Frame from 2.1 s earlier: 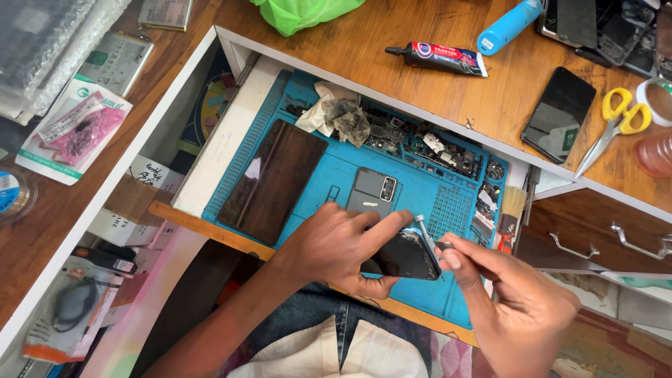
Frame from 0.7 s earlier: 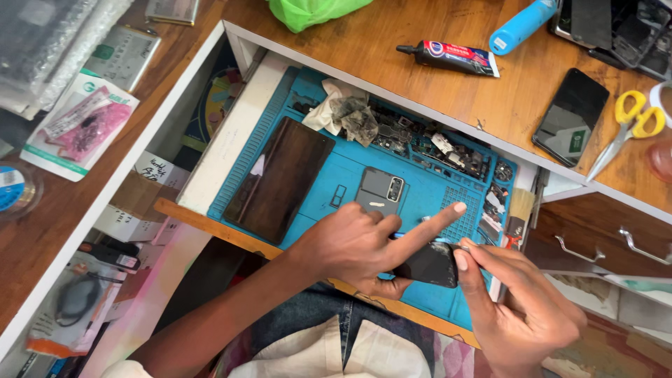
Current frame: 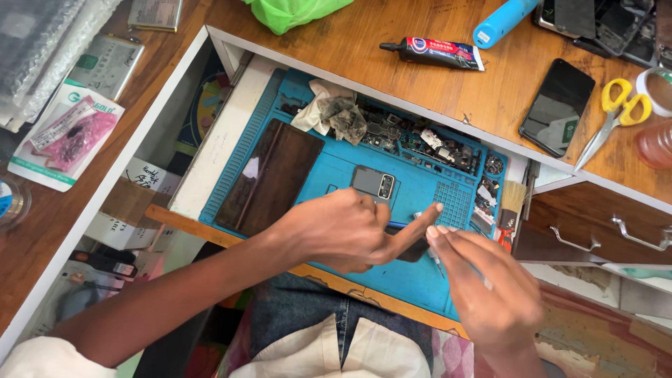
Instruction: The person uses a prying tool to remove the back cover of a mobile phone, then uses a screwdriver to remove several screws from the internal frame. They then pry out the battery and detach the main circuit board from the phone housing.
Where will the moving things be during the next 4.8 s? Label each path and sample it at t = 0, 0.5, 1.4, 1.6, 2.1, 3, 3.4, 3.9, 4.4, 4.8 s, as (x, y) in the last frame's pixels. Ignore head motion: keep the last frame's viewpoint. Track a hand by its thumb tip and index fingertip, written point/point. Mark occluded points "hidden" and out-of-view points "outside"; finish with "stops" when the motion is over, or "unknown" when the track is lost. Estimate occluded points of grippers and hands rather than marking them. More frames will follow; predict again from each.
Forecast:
smartphone body: (407, 244) (382, 210) (348, 227) (353, 229) (355, 229) (357, 232) (356, 228) (356, 236) (367, 250) (368, 252)
blue-edged phone frame with silver panel: (399, 226) (408, 195) (357, 226) (358, 227) (378, 234) (384, 235) (373, 230) (353, 236) (368, 249) (369, 252)
circuit board cover with black flap: hidden hidden (371, 182) (371, 183) (370, 183) (367, 186) (368, 190) (356, 190) (385, 212) (388, 216)
left hand: (386, 236)/(433, 204) (395, 246)/(392, 144) (355, 202)/(378, 160) (359, 204)/(380, 164) (358, 201)/(380, 166) (362, 206)/(373, 165) (352, 210)/(373, 162) (323, 193)/(374, 162) (354, 197)/(398, 194) (360, 196)/(382, 192)
right hand: (442, 242)/(440, 227) (505, 208)/(504, 194) (345, 275)/(386, 195) (344, 274)/(383, 195) (370, 274)/(377, 205) (389, 253)/(386, 221) (356, 264)/(402, 206) (373, 258)/(395, 210) (395, 244)/(408, 185) (394, 249)/(409, 199)

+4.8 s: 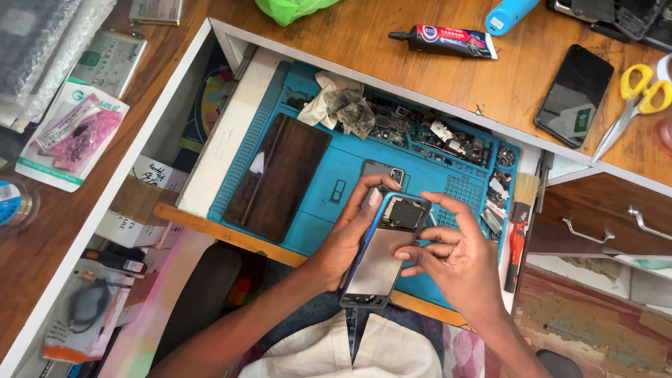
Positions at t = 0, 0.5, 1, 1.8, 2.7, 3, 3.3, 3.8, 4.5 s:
smartphone body: (382, 250) (383, 250) (363, 226) (312, 202) (347, 231) (376, 257) (382, 264) (378, 268) (377, 272)
blue-edged phone frame with silver panel: (384, 251) (383, 249) (391, 244) (362, 212) (369, 208) stops
circuit board cover with black flap: (403, 213) (403, 213) (374, 192) (308, 168) (345, 199) (377, 225) (387, 231) (390, 228) (393, 233)
white phone battery with green tab: hidden hidden (356, 240) (313, 215) (349, 245) (375, 271) (380, 277) (376, 279) (375, 283)
left hand: (374, 193)/(396, 187) (373, 191)/(396, 192) (346, 173)/(368, 170) (271, 151)/(297, 140) (314, 186)/(330, 172) (337, 205)/(375, 187) (356, 207)/(391, 196) (361, 206)/(394, 197) (369, 208)/(404, 211)
right hand: (408, 247)/(424, 195) (407, 246)/(420, 214) (426, 247)/(428, 234) (377, 192)/(391, 192) (374, 237)/(365, 227) (380, 276)/(385, 246) (389, 277)/(399, 259) (404, 255)/(416, 227) (417, 254)/(406, 239)

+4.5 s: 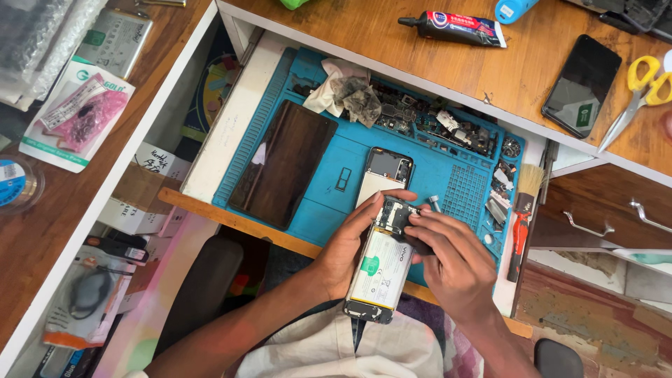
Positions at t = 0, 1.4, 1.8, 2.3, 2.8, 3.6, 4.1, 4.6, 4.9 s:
smartphone body: (382, 259) (380, 289) (378, 292) (376, 289) (382, 295) (426, 312) (427, 327) (363, 264) (336, 229)
circuit board cover with black flap: (399, 220) (448, 218) (496, 193) (444, 214) (407, 192) (394, 205) (397, 199) (397, 186) (392, 191)
white phone battery with green tab: (380, 270) (371, 296) (369, 300) (374, 301) (392, 312) (429, 334) (421, 343) (363, 277) (337, 236)
left hand: (375, 195)/(411, 198) (403, 226)/(440, 256) (402, 226)/(451, 250) (382, 206)/(404, 229) (383, 215)/(405, 236) (412, 233)/(439, 258) (409, 229)/(445, 288) (338, 174)/(363, 196) (304, 158)/(333, 172)
right hand: (422, 242)/(412, 227) (447, 226)/(451, 212) (492, 208)/(492, 194) (434, 221)/(440, 196) (423, 237)/(424, 181) (419, 257)/(413, 220) (445, 245)/(439, 200) (405, 228)/(416, 189) (404, 230)/(414, 185)

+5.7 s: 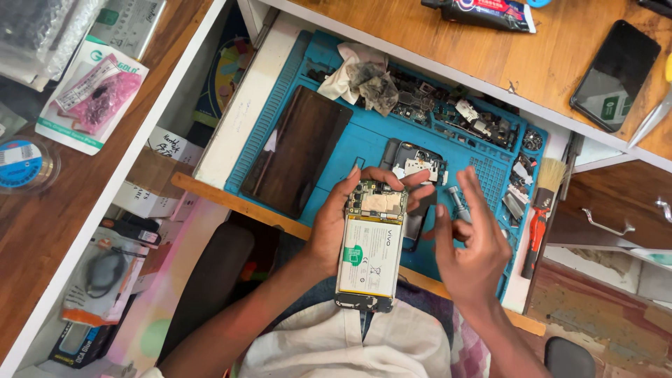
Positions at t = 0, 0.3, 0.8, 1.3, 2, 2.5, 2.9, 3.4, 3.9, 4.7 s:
smartphone body: (371, 246) (378, 251) (411, 251) (413, 255) (383, 233) (381, 234) (378, 235) (382, 235) (383, 236) (375, 237)
white phone battery with green tab: (370, 257) (376, 262) (407, 266) (408, 270) (386, 245) (384, 241) (382, 242) (385, 243) (386, 244) (378, 245)
left hand: (351, 168)/(393, 187) (371, 183)/(389, 172) (420, 238)/(420, 218) (417, 241)/(415, 231) (341, 192)/(411, 187) (335, 204)/(397, 192) (330, 208)/(395, 193) (332, 208)/(398, 195) (333, 210)/(399, 194) (326, 210)/(385, 188)
right hand: (439, 211)/(464, 174) (390, 263)/(391, 230) (413, 263)/(434, 221) (413, 272)/(441, 235) (405, 253)/(432, 223) (378, 272)/(385, 246) (378, 273)/(386, 242) (384, 267)/(392, 244) (386, 266)/(390, 250) (374, 271)/(381, 253)

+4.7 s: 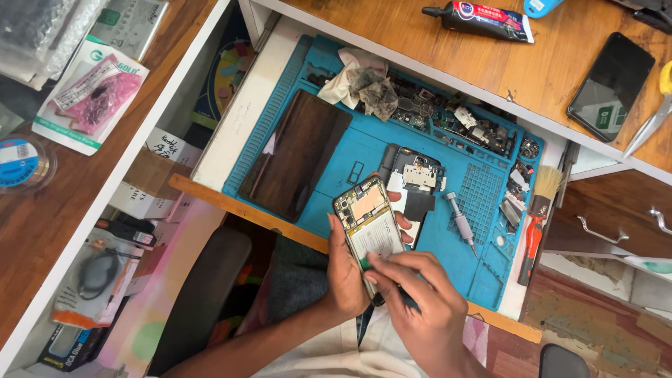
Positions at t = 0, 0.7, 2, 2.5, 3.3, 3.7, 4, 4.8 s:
smartphone body: (374, 239) (384, 247) (356, 238) (376, 240) (387, 247) (396, 264) (402, 286) (387, 270)
white phone battery with green tab: (377, 247) (386, 257) (367, 248) (382, 248) (393, 254) (401, 267) (408, 288) (398, 272)
left hand: (325, 212)/(384, 191) (341, 229)/(387, 187) (386, 251)/(335, 174) (399, 257)/(365, 170) (388, 279)/(387, 177) (415, 270)/(411, 191) (412, 294)/(417, 215) (419, 262)/(412, 237)
right hand: (372, 273)/(379, 255) (368, 302)/(372, 288) (380, 285)/(396, 255) (390, 288)/(392, 282) (384, 293)/(393, 279) (400, 301)/(401, 302) (407, 317)/(412, 319) (373, 320)/(389, 317)

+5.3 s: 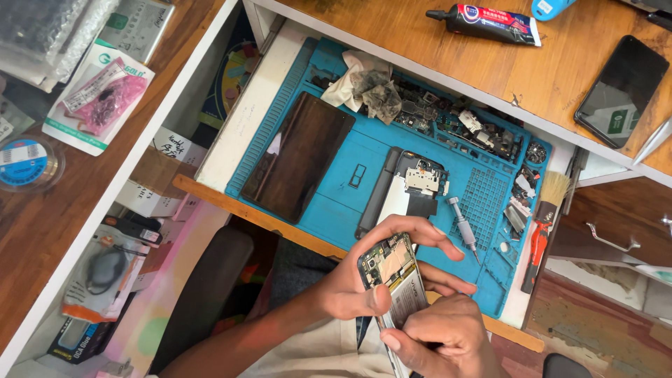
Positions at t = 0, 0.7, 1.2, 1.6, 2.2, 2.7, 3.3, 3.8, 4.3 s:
smartphone body: (400, 299) (399, 303) (400, 305) (402, 306) (371, 282) (367, 271) (335, 248) (338, 252) (339, 254)
white phone battery with green tab: (406, 305) (403, 309) (405, 309) (407, 309) (441, 281) (428, 264) (467, 268) (461, 258) (456, 260)
left hand: (379, 293)/(437, 232) (355, 298)/(444, 233) (367, 304)/(443, 236) (362, 303)/(443, 236) (355, 216)/(393, 216) (364, 200)/(376, 213) (302, 163)/(341, 177) (319, 167)/(356, 186) (330, 172)/(363, 192)
right hand: (387, 338)/(427, 357) (390, 339)/(430, 358) (395, 340)/(436, 360) (401, 342)/(439, 359) (497, 271)/(478, 275) (426, 276)/(418, 252) (486, 281)/(475, 251) (445, 255)/(443, 237) (453, 251)/(442, 239)

